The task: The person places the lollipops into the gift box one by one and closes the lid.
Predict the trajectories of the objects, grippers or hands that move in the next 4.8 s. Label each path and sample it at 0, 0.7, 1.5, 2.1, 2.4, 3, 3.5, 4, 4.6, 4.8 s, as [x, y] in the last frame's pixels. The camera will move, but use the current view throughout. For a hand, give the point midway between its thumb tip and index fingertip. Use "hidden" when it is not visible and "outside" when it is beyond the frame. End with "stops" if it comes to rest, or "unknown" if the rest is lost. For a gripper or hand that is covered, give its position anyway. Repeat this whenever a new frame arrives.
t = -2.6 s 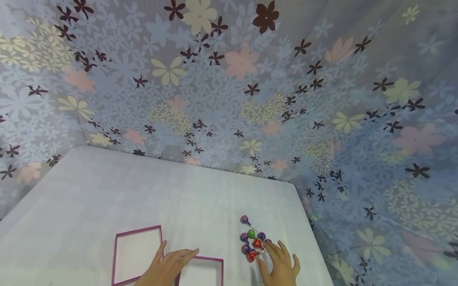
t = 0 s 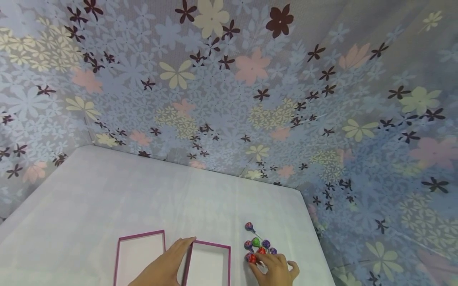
red lollipop: [252, 258] [245, 254] [205, 264] [197, 272] [195, 275] stops
right hand: [259, 261] [250, 254] [211, 263] [201, 272] [199, 275] [199, 277] [202, 272] [225, 256] [249, 248] [253, 249]

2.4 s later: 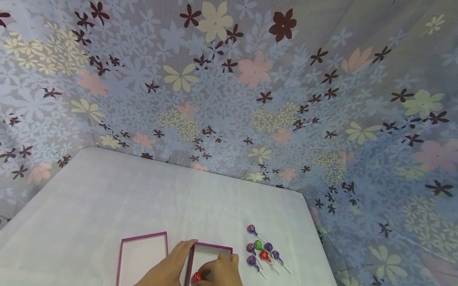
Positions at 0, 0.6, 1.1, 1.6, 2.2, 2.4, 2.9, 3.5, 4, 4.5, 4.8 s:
right hand: [201, 277] [201, 279] [204, 274] [227, 258] [252, 250] [256, 251] [260, 256] [257, 259] stops

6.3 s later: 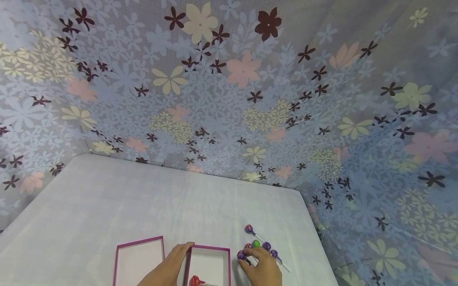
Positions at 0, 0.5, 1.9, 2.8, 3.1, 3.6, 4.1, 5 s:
purple lollipop: [241, 255] [240, 253] [220, 251] [207, 259] [204, 261] [204, 265] [202, 268] [204, 270]
right hand: [245, 256] [244, 255] [224, 250] [212, 258] [209, 261] [207, 267] [207, 270] [209, 271]

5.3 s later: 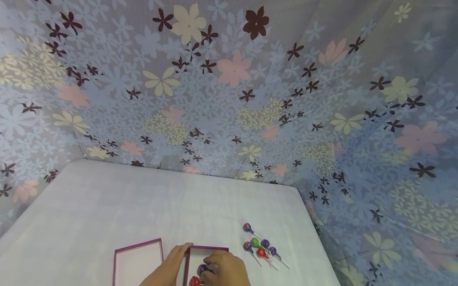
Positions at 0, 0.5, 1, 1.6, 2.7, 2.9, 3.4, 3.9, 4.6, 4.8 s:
right hand: [208, 269] [212, 261] [225, 252] [241, 243] [253, 242] stops

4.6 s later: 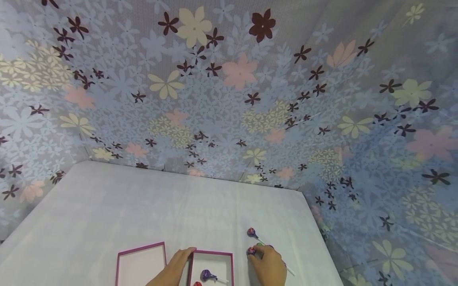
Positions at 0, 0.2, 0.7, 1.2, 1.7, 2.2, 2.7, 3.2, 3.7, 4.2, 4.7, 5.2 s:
purple and red lollipop: [251, 251] [250, 250] [244, 247] [237, 248] [230, 250] [223, 253] [218, 255] [212, 260] [210, 263] [208, 267] stops
right hand: [256, 251] [255, 249] [249, 247] [241, 248] [236, 251] [229, 253] [224, 255] [217, 260] [215, 263] [213, 268] stops

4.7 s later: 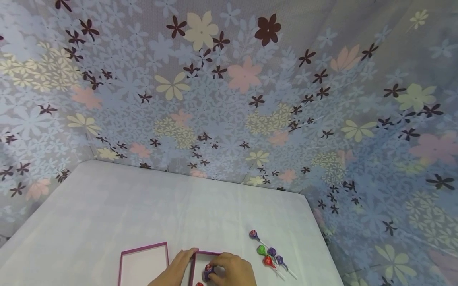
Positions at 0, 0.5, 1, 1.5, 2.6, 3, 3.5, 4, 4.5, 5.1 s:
purple and red lollipop: [209, 269] [210, 267] [208, 272] [205, 279] [205, 283] stops
right hand: [214, 272] [215, 268] [213, 275] [211, 282] [212, 285] [211, 285] [220, 278] [226, 271] [237, 262] [255, 256]

